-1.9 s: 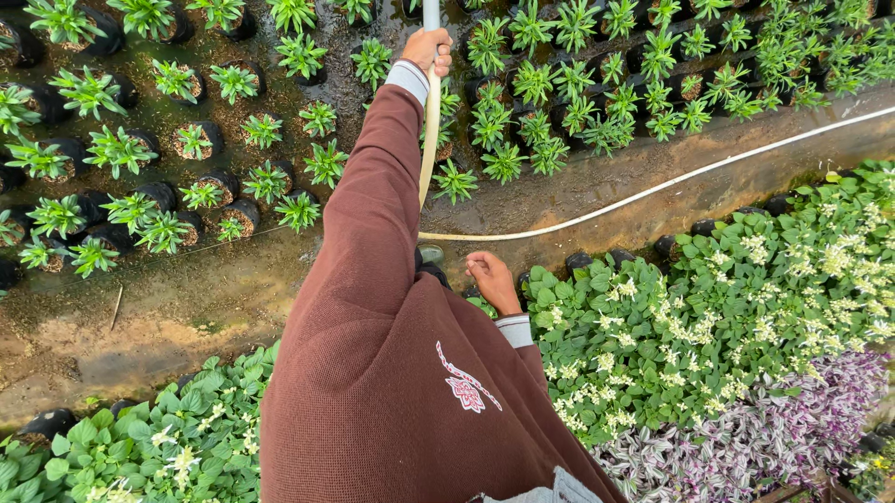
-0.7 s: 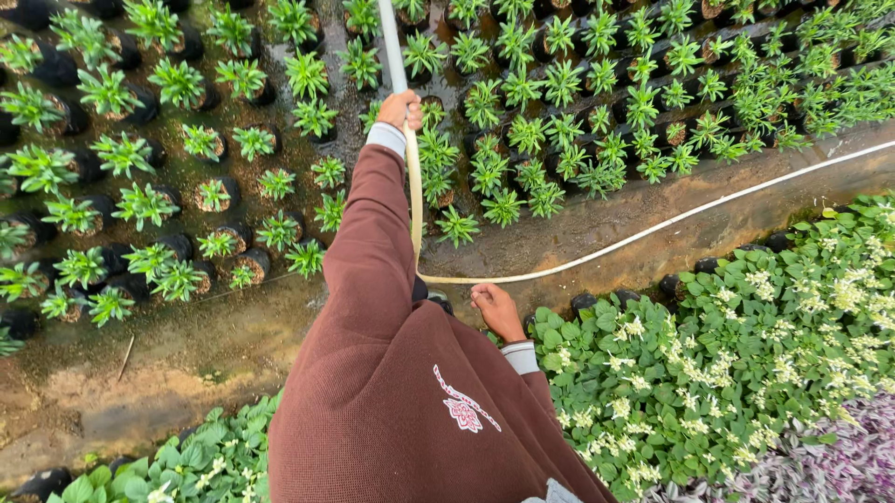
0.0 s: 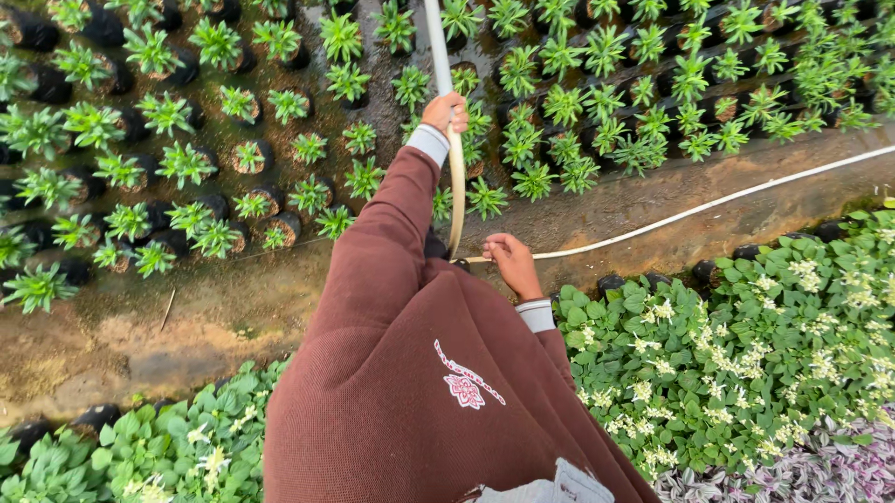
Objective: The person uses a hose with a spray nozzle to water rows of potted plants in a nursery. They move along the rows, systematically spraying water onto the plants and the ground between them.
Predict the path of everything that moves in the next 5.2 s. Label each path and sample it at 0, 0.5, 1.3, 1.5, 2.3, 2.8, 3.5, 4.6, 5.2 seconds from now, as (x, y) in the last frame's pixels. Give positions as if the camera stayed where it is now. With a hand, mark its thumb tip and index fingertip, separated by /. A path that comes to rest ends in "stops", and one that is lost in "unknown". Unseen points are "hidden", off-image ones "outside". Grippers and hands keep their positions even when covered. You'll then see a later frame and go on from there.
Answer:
hose with grey spray wand: (441, 63) (438, 42) (438, 54) (441, 72) (458, 201) (487, 242) (411, 217) (405, 161) (429, 165)
left hand: (470, 85)/(466, 89) (473, 89)/(466, 95) (468, 110)/(461, 112) (469, 129)/(463, 132) (471, 255)/(478, 257) (497, 295)/(507, 283) (271, 501)/(233, 463) (440, 216)/(438, 213) (429, 230)/(427, 236)
right hand: (489, 242)/(485, 239) (485, 247)/(481, 243) (489, 256)/(486, 253) (491, 270)/(487, 268) (478, 300)/(467, 298) (522, 288)/(483, 285) (424, 269)/(420, 278) (412, 201)/(412, 213) (434, 224)/(432, 237)

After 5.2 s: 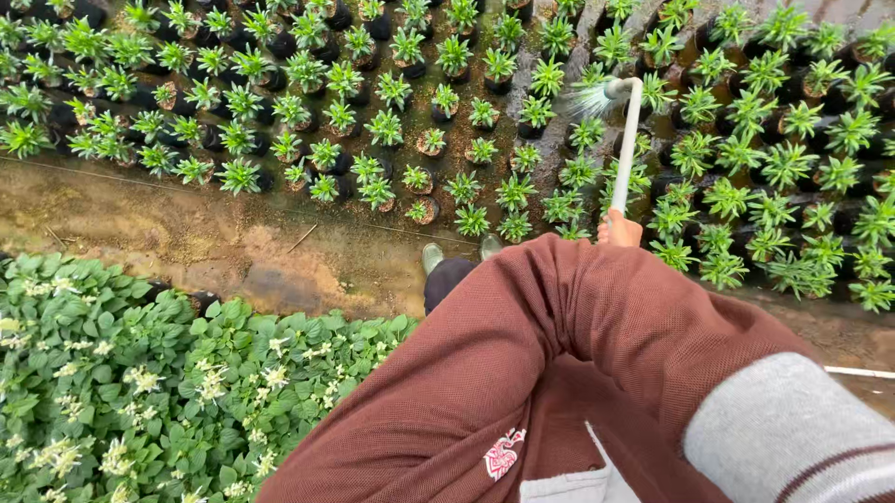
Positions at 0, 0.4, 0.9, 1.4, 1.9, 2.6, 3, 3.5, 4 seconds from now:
hose with grey spray wand: (628, 147) (636, 150) (623, 166) (643, 139) (629, 174) (625, 190) (616, 207) stops
left hand: (600, 207)/(597, 211) (732, 315)/(723, 309) (606, 285)/(627, 301) (406, 204)/(418, 201) (473, 207)/(485, 210) (458, 207)/(469, 208) stops
right hand: (606, 205)/(597, 218) (616, 199)/(608, 212) (603, 191)/(598, 205) (610, 187)/(602, 202) (606, 220)/(598, 236) (609, 229)/(605, 243) (611, 262)/(606, 275) (598, 268)/(593, 282) (599, 262)/(592, 278)

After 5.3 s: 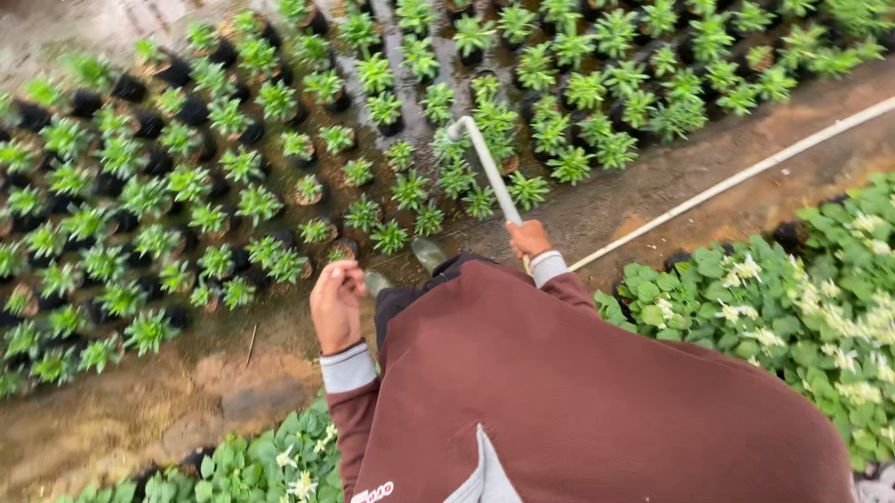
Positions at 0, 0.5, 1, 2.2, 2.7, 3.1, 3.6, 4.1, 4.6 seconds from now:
hose with grey spray wand: (491, 170) (492, 172) (499, 167) (518, 193) (529, 228) (533, 245) (518, 240) (340, 173) (235, 217)
left hand: (337, 270)/(350, 263) (334, 272)/(348, 267) (333, 271)/(347, 265) (327, 268)/(344, 263) (326, 310)/(343, 303) (343, 352)/(359, 347) (327, 368)/(342, 359) (311, 347)/(323, 339) (255, 313)/(266, 302)
right hand: (506, 220)/(509, 236) (511, 231)/(513, 237) (521, 231)/(523, 242) (565, 248)/(565, 263) (572, 283)/(575, 298) (569, 301)/(572, 313) (547, 288)/(555, 299) (450, 254)/(460, 247) (383, 248)/(393, 234)

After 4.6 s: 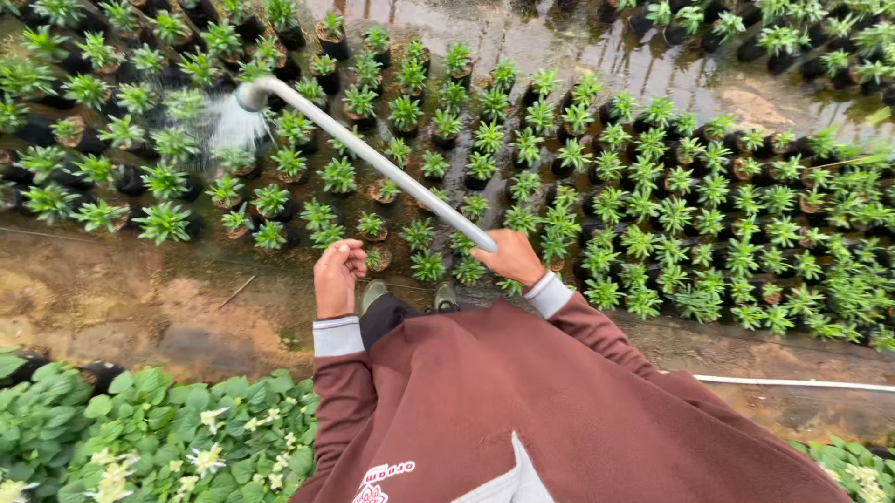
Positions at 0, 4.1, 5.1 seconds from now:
hose with grey spray wand: (378, 162) (510, 275) (516, 323)
left hand: (340, 246)/(353, 242) (395, 93)/(391, 102) (334, 263)/(336, 260)
right hand: (476, 255)/(486, 250) (510, 361)/(515, 382) (519, 386)/(519, 395)

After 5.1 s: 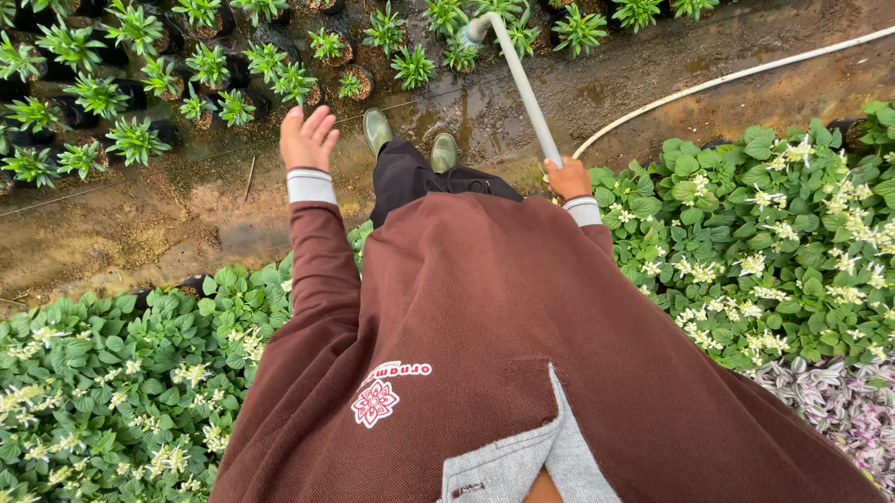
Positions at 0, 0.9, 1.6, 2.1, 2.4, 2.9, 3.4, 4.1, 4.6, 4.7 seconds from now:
hose with grey spray wand: (526, 91) (524, 99) (511, 59) (501, 53) (489, 25) outside outside outside outside outside
left hand: (293, 108)/(297, 103) (351, 104)/(368, 98) (300, 119)/(322, 108) (278, 109)/(299, 101) (258, 99)/(280, 91) (221, 107)/(244, 99) (221, 115)/(243, 106) (216, 38)/(241, 30) (241, 29)/(268, 19) (247, 30)/(273, 20)
right hand: (547, 160)/(550, 170) (549, 170)/(554, 178) (537, 133)/(540, 140) (533, 131)/(534, 137) (517, 107)/(520, 123) (492, 75)/(496, 98) (492, 70)/(499, 90) outside/(481, 3) outside outside

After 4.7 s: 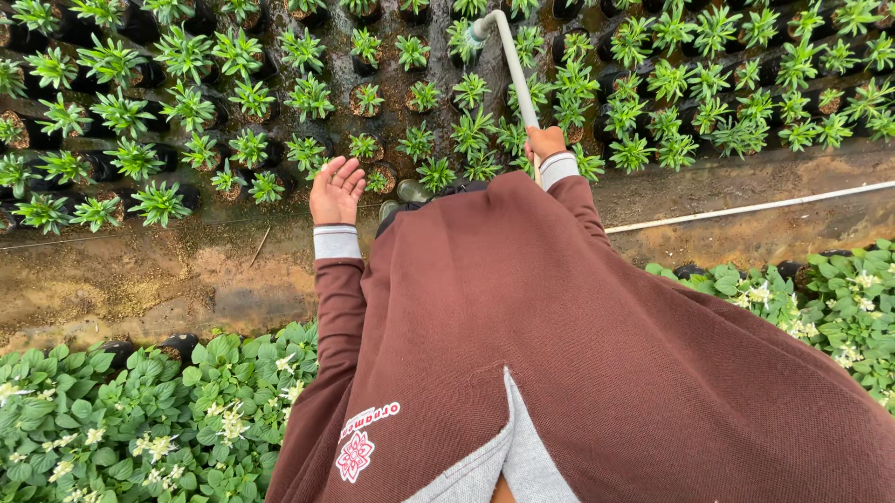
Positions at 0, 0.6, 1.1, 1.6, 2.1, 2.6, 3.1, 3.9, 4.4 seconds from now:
hose with grey spray wand: (517, 73) (526, 31) (525, 28) outside outside outside outside outside outside
left hand: (321, 159)/(343, 151) (342, 165)/(360, 155) (331, 165)/(351, 156) (344, 180)/(362, 171) (339, 196)/(355, 189) (336, 177)/(352, 170) (340, 167)/(355, 160) (346, 176)/(361, 168) (351, 177)/(367, 169)
right hand: (523, 117)/(521, 132) (525, 74)/(521, 92) (523, 74)/(517, 93) (523, 44)/(517, 67) (520, 12)/(515, 36) (519, 13)/(514, 38) outside/(515, 1) outside outside/(507, 2)

